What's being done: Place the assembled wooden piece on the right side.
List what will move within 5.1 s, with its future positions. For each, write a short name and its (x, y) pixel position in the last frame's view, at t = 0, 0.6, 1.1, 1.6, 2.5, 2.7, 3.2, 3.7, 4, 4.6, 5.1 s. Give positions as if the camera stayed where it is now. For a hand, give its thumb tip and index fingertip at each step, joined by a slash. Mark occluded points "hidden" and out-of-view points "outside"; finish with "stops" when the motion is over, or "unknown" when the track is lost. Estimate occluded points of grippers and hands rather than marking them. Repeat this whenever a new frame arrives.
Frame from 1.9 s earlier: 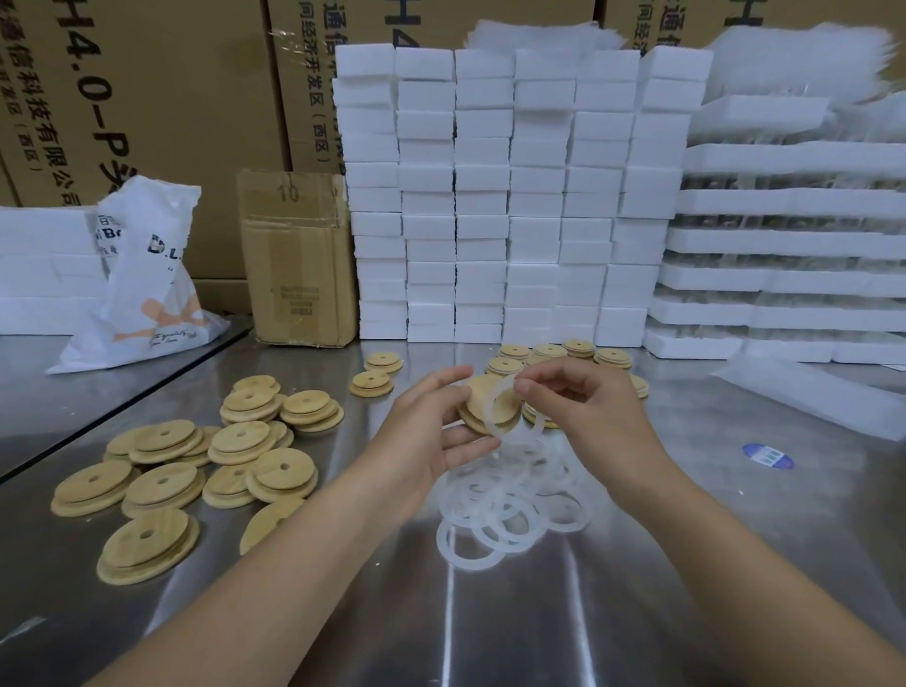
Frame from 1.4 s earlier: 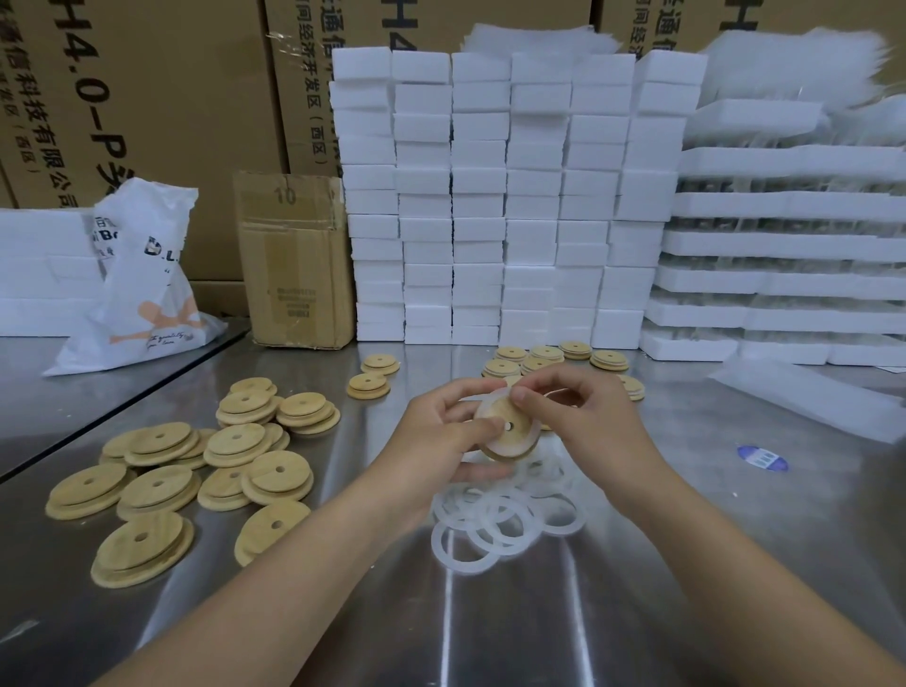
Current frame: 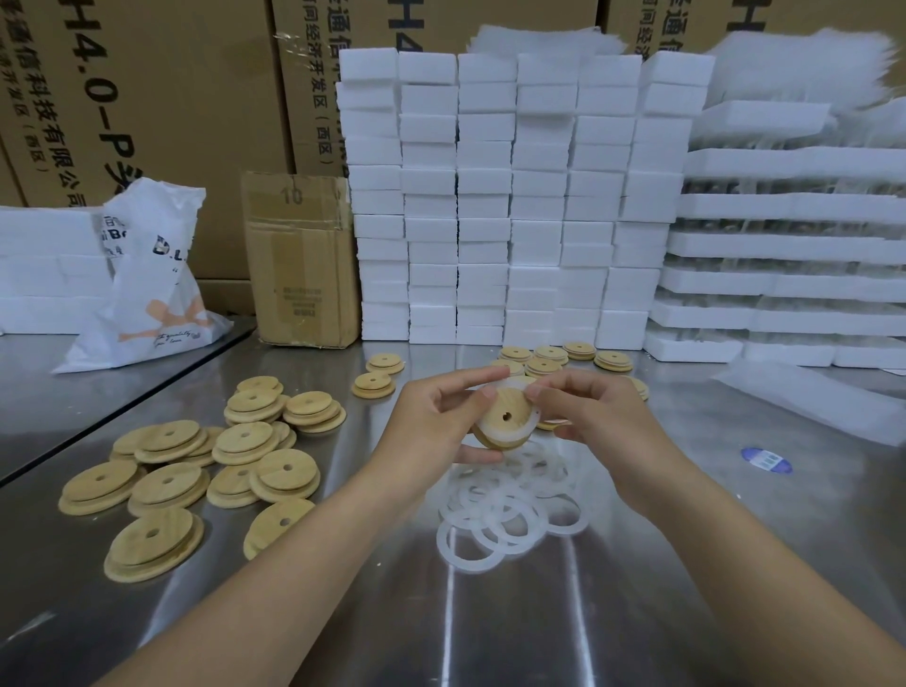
round wooden lid with hole: (505, 416) (506, 413) (501, 410) (487, 396) (481, 393) (483, 393) (481, 384) (489, 386) (503, 386) (511, 390) (529, 408)
translucent white plastic ring: (508, 409) (512, 407) (507, 405) (491, 395) (485, 394) (486, 394) (484, 386) (490, 388) (503, 384) (512, 389) (529, 407)
left hand: (491, 387)/(508, 369) (491, 386)/(504, 371) (492, 393)/(496, 369) (477, 380)/(479, 359) (473, 377)/(471, 359) (474, 377)/(474, 358) (470, 367)/(468, 348) (475, 368)/(475, 349) (490, 378)/(485, 347) (481, 380)/(479, 379) (495, 393)/(496, 395)
right hand: (530, 388)/(528, 397) (536, 392)/(529, 402) (529, 394)/(526, 400) (517, 397)/(520, 409) (501, 404)/(506, 424) (498, 408)/(504, 427) (493, 409)/(492, 420) (490, 407)/(502, 407) (511, 386)/(513, 379) (506, 387)/(513, 391) (521, 380)/(510, 390)

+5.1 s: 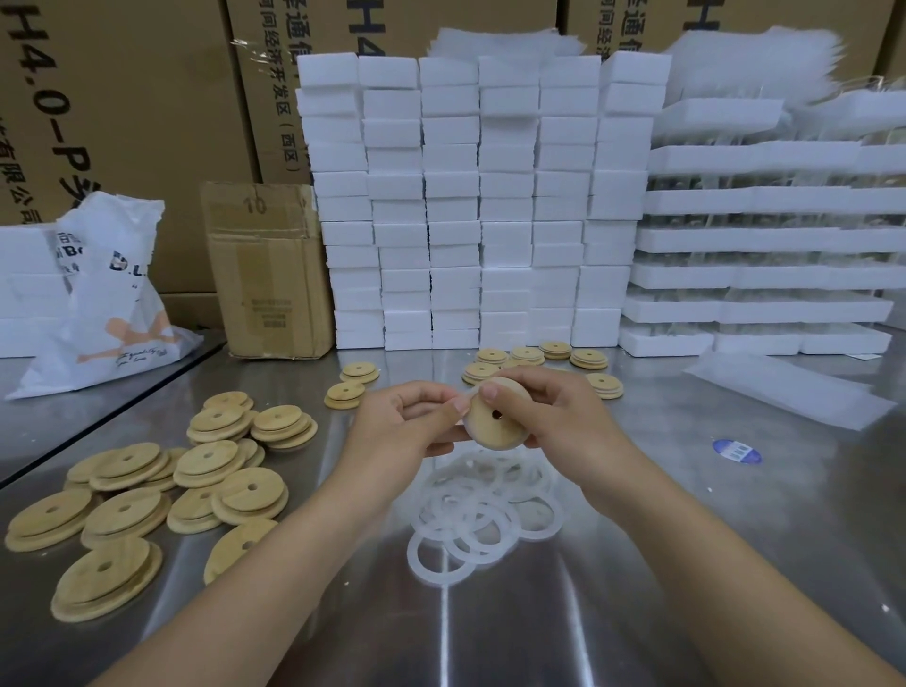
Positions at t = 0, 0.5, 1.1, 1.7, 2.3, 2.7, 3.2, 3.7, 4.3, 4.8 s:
round wooden lid with hole: (497, 414) (496, 409) (487, 399) (487, 401) (484, 408) (484, 404) (486, 404) (485, 406) (492, 398) (487, 398)
translucent white plastic ring: (497, 412) (494, 409) (487, 396) (487, 400) (484, 407) (484, 403) stops
left hand: (463, 399)/(464, 402) (448, 388)/(455, 393) (463, 400)/(463, 373) (464, 396)/(463, 383) (466, 400)/(461, 389) (468, 395)/(459, 390) (470, 399)/(456, 403) (469, 391)/(457, 415) (462, 396)/(460, 403) (456, 385)/(460, 385)
right hand: (486, 385)/(475, 397) (490, 375)/(476, 381) (486, 384)/(491, 373) (490, 386)/(478, 368) (488, 387)/(492, 377) (488, 387)/(495, 381) (489, 389)/(494, 383) (487, 392)/(490, 385) (497, 383)/(504, 376) (494, 379)/(498, 367)

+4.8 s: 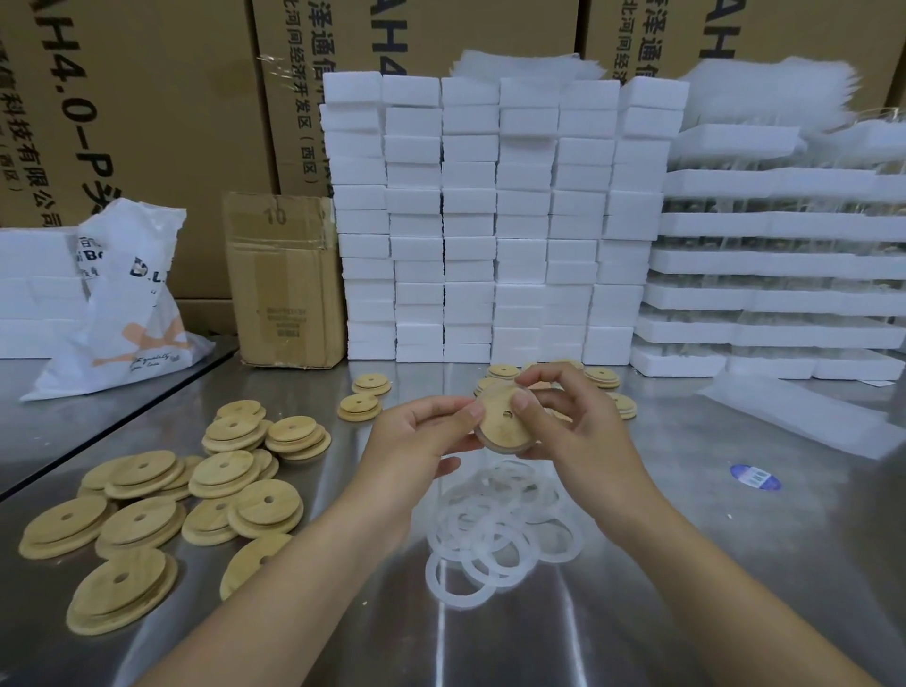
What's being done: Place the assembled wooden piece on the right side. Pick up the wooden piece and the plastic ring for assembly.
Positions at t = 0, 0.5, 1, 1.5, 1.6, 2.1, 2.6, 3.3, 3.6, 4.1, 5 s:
round wooden lid with hole: (507, 416) (503, 413) (557, 408) (603, 454) (591, 447) (551, 417) stops
translucent white plastic ring: (507, 418) (503, 414) (557, 410) (603, 455) (591, 449) (550, 420) (550, 420) (550, 420) (550, 420) (550, 420) hidden
round wooden lid with hole: (293, 431) (293, 431) (293, 431) (293, 431) (293, 431) (354, 442) (415, 453) (433, 413) (435, 410) (449, 431) (458, 432)
left hand: (478, 403)/(480, 402) (473, 402)/(475, 395) (460, 410)/(471, 394) (432, 413)/(448, 414) (414, 408)/(427, 410) (348, 440)/(344, 419) (433, 457)/(427, 425) (447, 421)/(425, 382) (447, 430)/(423, 381) (453, 436)/(450, 418) (445, 423)/(452, 397)
right hand: (516, 398)/(520, 386) (475, 444)/(504, 381) (531, 421)/(563, 385) (578, 454)/(623, 426) (573, 455)/(608, 423) (539, 454)/(533, 431) (539, 446)/(522, 432) (523, 443)/(524, 448) (518, 457)/(527, 459) (525, 457)/(522, 458) (498, 425)/(485, 410)

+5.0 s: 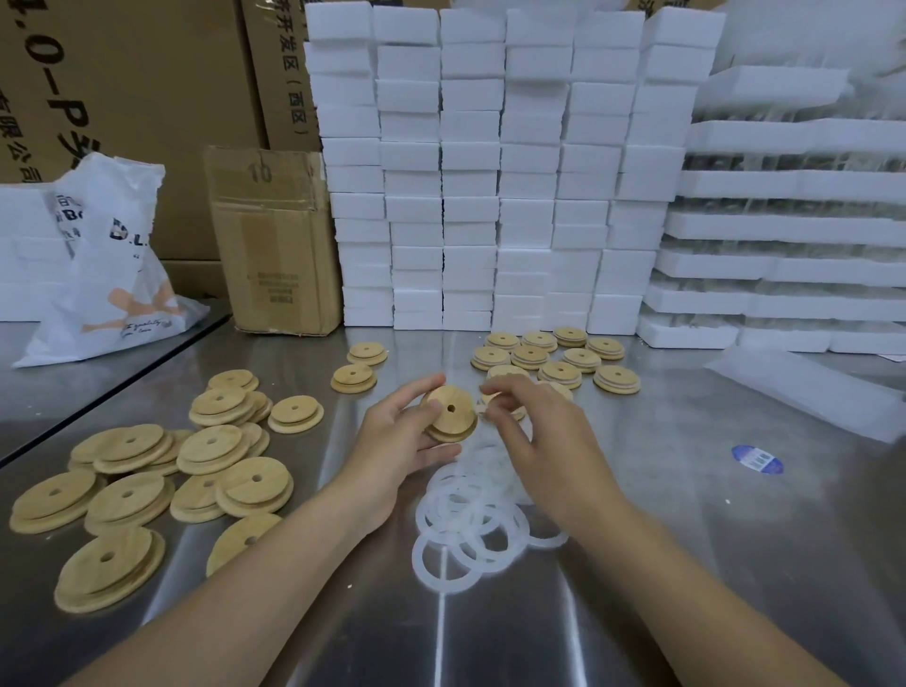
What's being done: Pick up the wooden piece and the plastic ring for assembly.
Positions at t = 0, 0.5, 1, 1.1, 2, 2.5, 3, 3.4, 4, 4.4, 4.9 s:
round wooden lid with hole: (450, 412) (474, 422) (481, 436) (480, 437) (483, 436) (473, 427) (467, 421) (462, 408) (484, 434) (495, 421) (490, 435)
translucent white plastic ring: (488, 421) (478, 440) (484, 431) (483, 432) (485, 428) (478, 420) (475, 413) (472, 402) (488, 420) (496, 408) (494, 421)
left hand: (437, 400)/(445, 374) (462, 428)/(482, 390) (493, 437)/(492, 395) (492, 436)/(494, 398) (471, 410)/(483, 394) (460, 402)/(472, 387) (453, 393)/(465, 378) (456, 389)/(455, 366) (485, 412)/(482, 379) (478, 416)/(470, 383) (484, 414)/(480, 391)
right hand: (491, 405)/(479, 390) (486, 413)/(483, 413) (498, 402)/(493, 405) (498, 402)/(493, 406) (505, 399)/(501, 409) (500, 409)/(503, 424) (499, 415)/(501, 431) (485, 419)/(486, 434) (492, 405)/(492, 378) (509, 388)/(505, 389) (508, 401)/(511, 404)

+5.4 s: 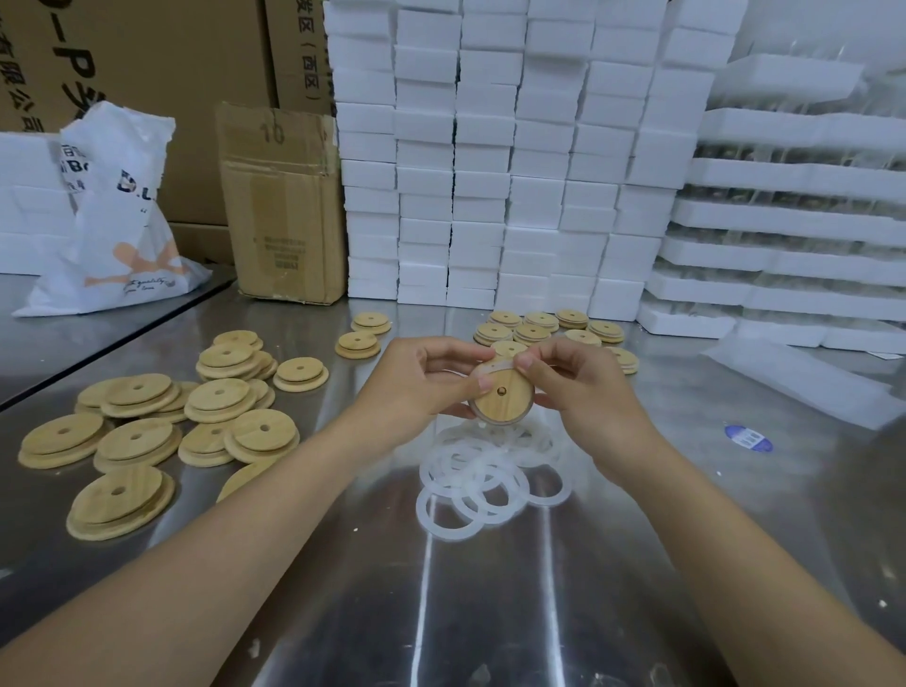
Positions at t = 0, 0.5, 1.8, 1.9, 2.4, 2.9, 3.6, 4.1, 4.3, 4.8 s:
round wooden lid with hole: (503, 391) (501, 397) (491, 401) (493, 399) (495, 398) (490, 381) (490, 363) (487, 358) (487, 359) (492, 366)
translucent white plastic ring: (501, 387) (498, 391) (491, 394) (494, 394) (495, 394) (491, 375) (491, 358) (488, 354) (489, 355) (494, 366)
left hand: (489, 382)/(492, 356) (491, 389)/(495, 365) (477, 377)/(479, 379) (478, 379)/(481, 379) (481, 383)/(487, 377) (473, 362)/(478, 350) (473, 363)/(464, 341) (467, 354)/(462, 337) (470, 357)/(465, 340) (469, 359)/(461, 344)
right hand: (519, 356)/(517, 373) (520, 357)/(510, 374) (500, 393)/(510, 378) (504, 390)/(515, 377) (509, 383)/(516, 384) (512, 378)/(520, 368) (516, 360)/(514, 335) (512, 357)/(519, 352) (513, 355)/(513, 364) (529, 354)/(519, 372)

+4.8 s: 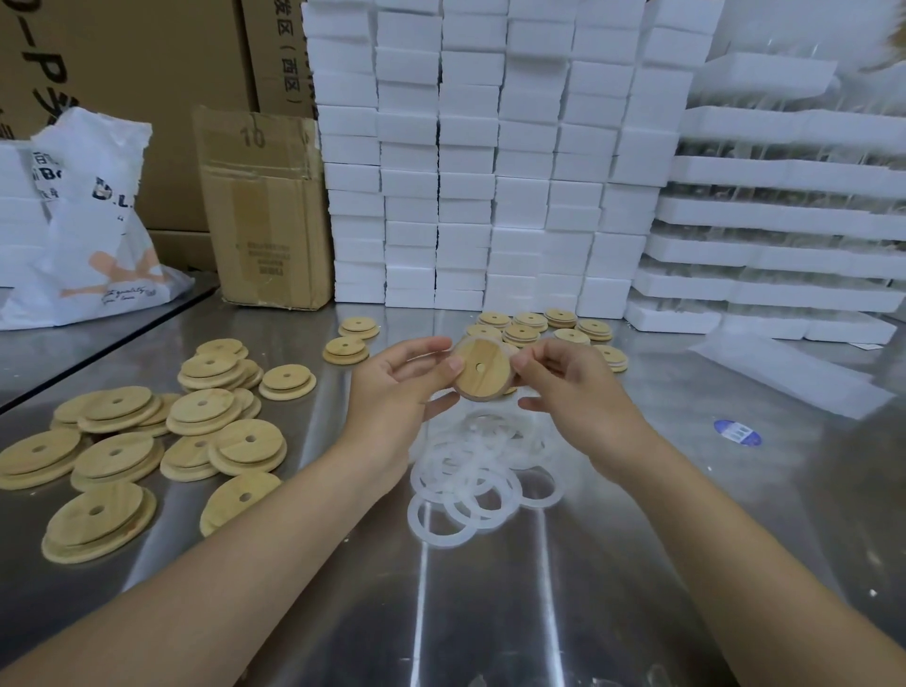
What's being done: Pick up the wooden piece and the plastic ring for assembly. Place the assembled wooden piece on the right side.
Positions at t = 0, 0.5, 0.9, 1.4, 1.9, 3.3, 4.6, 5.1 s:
round wooden lid with hole: (481, 368) (477, 366) (482, 383) (484, 386) (481, 382) (582, 397) (582, 369) (582, 369)
translucent white plastic ring: (483, 368) (478, 367) (482, 382) (484, 384) (481, 379) (582, 399) (582, 370) (582, 370)
round wooden lid with hole: (287, 381) (287, 381) (287, 381) (287, 381) (287, 381) (287, 381) (377, 374) (435, 392)
left hand: (457, 362)/(449, 347) (455, 356)/(450, 340) (481, 369)/(463, 340) (482, 382)/(481, 351) (475, 380)/(481, 361) (443, 378)/(452, 374) (392, 384)/(389, 361) (442, 406)/(425, 380)
right hand: (517, 355)/(509, 374) (513, 355)/(506, 374) (491, 369)/(486, 345) (498, 372)/(497, 362) (490, 371)/(483, 346) (598, 387)/(611, 404) (558, 400)/(559, 393) (506, 403)/(498, 410)

